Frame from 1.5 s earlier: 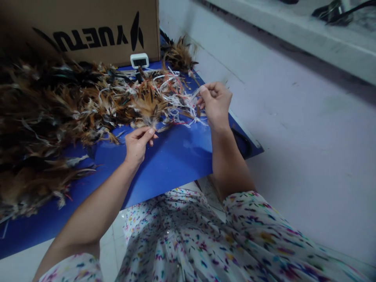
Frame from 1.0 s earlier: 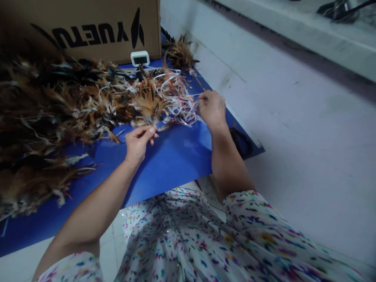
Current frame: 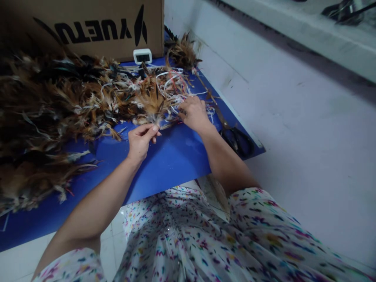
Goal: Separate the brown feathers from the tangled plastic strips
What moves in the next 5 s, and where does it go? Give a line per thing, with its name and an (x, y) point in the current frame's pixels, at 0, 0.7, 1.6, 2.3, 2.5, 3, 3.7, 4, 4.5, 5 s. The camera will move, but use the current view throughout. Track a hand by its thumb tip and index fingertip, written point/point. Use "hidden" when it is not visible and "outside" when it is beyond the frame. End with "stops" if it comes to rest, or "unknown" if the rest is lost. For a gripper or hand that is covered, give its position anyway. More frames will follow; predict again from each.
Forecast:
bunch of brown feathers: (152, 105) (152, 105) (152, 105) (152, 106) (152, 106) (150, 105) (143, 103) (118, 97) (112, 96) (113, 98)
long white plastic strip: hidden hidden hidden (188, 99) (188, 96) (169, 124) (159, 125) (158, 116) (158, 112) (161, 110)
left hand: (160, 126)/(158, 128) (161, 126)/(158, 129) (161, 126)/(159, 129) (160, 126)/(158, 128) (159, 125)/(157, 128) (158, 126)/(156, 128) (150, 120)/(148, 124) (133, 110)/(133, 116) (127, 109)/(127, 114) (128, 111)/(127, 115)
right hand: (180, 112)/(178, 112) (183, 110)/(179, 109) (186, 118)/(181, 117) (186, 95)/(189, 101) (188, 87)/(194, 96) (165, 122)/(167, 111) (168, 126)/(165, 123) (181, 116)/(176, 116) unknown

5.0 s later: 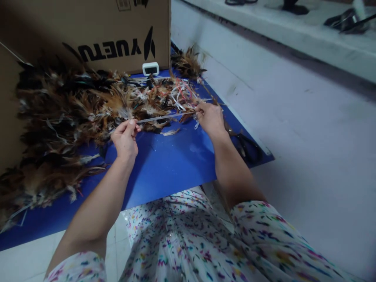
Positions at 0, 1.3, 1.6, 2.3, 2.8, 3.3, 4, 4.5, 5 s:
bunch of brown feathers: (123, 107) (144, 112) (145, 112) (147, 112) (148, 112) (146, 112) (137, 108) (151, 111) (163, 121)
long white plastic strip: (166, 117) (191, 79) hidden hidden hidden hidden hidden hidden hidden
small brown feather tuft: hidden hidden (188, 112) (193, 108) (190, 114) (198, 119) (161, 141) stops
large black-handled scissors: (243, 141) (243, 141) (243, 141) (243, 141) (243, 141) (243, 141) (233, 140) (233, 137) (224, 130)
left hand: (136, 118)/(135, 121) (151, 126)/(149, 129) (152, 126)/(150, 129) (154, 127)/(152, 130) (154, 128)/(153, 130) (152, 126)/(151, 128) (145, 122)/(144, 123) (156, 130)/(153, 130) (165, 137)/(163, 137)
right hand: (198, 113)/(192, 114) (190, 82)/(190, 85) (191, 112)/(185, 114) (193, 100)/(194, 102) (196, 106)/(195, 104) (206, 120)/(206, 117) (233, 139)/(230, 134) (240, 151)/(238, 143) (231, 135)/(230, 130)

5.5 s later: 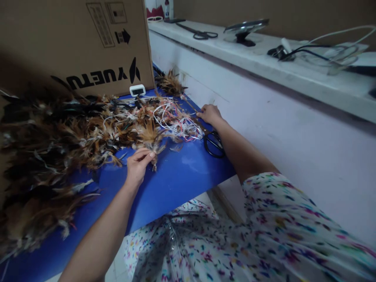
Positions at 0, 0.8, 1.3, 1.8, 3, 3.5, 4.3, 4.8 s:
bunch of brown feathers: (151, 139) (144, 136) (138, 134) (137, 133) (139, 135) (140, 137) (142, 135) (147, 138)
thin binding strip: (195, 114) (205, 117) (204, 112) (164, 134) (163, 142) stops
left hand: (155, 154)/(154, 156) (149, 150)/(148, 152) (143, 147)/(143, 152) (143, 146)/(143, 150) (144, 147)/(145, 151) (145, 148)/(145, 152) (146, 148)/(148, 153) (149, 149)/(150, 155)
right hand: (198, 114)/(200, 112) (207, 117)/(207, 116) (203, 111)/(207, 110) (164, 135)/(166, 129) (165, 144)/(161, 139) (166, 143)/(161, 138) (165, 142)/(161, 139) (167, 143)/(162, 141)

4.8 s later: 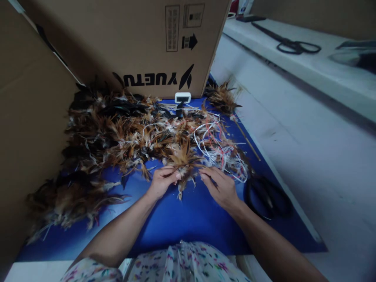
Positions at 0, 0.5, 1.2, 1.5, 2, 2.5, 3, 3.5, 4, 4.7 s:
thin binding strip: (199, 168) (197, 170) (197, 168) (207, 181) stops
left hand: (182, 175)/(180, 180) (183, 174)/(181, 181) (182, 173)/(180, 174) stops
right hand: (203, 175)/(198, 172) (202, 177)/(198, 175) (203, 174)/(197, 171) (219, 170)/(213, 166) (235, 129)/(230, 126) unknown

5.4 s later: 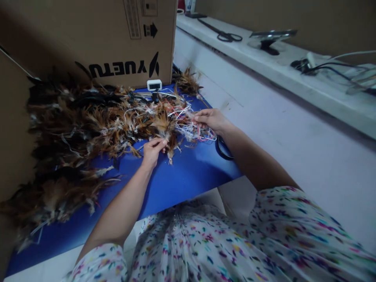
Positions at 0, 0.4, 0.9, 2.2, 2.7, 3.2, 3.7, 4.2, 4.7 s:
bunch of brown feathers: (164, 127) (164, 128) (168, 129) (167, 128) (168, 130) (168, 131) (172, 133) (165, 129) (164, 128)
left hand: (169, 141)/(167, 142) (171, 143)/(170, 143) (174, 144)/(172, 145) (172, 142)/(169, 143) (175, 146)/(173, 147) (173, 144)/(171, 147) (177, 146)/(174, 148) (171, 144)/(169, 145) (171, 144)/(169, 146)
right hand: (191, 119)/(193, 119) (176, 133)/(180, 134) (169, 141)/(175, 140) (183, 129)/(188, 131) (176, 140)/(181, 141) (175, 140)/(179, 141) (175, 142)/(179, 142) (180, 133)/(184, 134) (190, 129)/(187, 126)

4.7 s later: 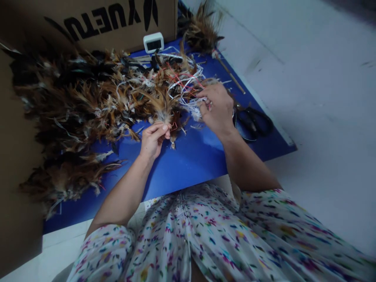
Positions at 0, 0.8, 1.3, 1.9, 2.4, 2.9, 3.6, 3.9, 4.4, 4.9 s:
bunch of brown feathers: (162, 107) (161, 107) (164, 119) (172, 111) (165, 119) (171, 111) (184, 118) (163, 109) (168, 106) (178, 100)
left hand: (170, 126)/(168, 129) (170, 125)/(168, 129) (176, 133)/(179, 135) (171, 127)/(172, 131) (178, 136)/(181, 136) (169, 126)/(170, 130) (174, 130)/(174, 132) (165, 124)/(166, 129) (168, 124)/(169, 127) (162, 120)/(162, 121)
right hand: (196, 104)/(193, 101) (180, 126)/(180, 127) (173, 126)/(175, 130) (177, 127)/(179, 128) (171, 122)/(173, 126) (175, 128)/(178, 130) (172, 123)/(175, 121) (165, 126)/(168, 127) (167, 119)/(171, 121) (173, 115)/(177, 116)

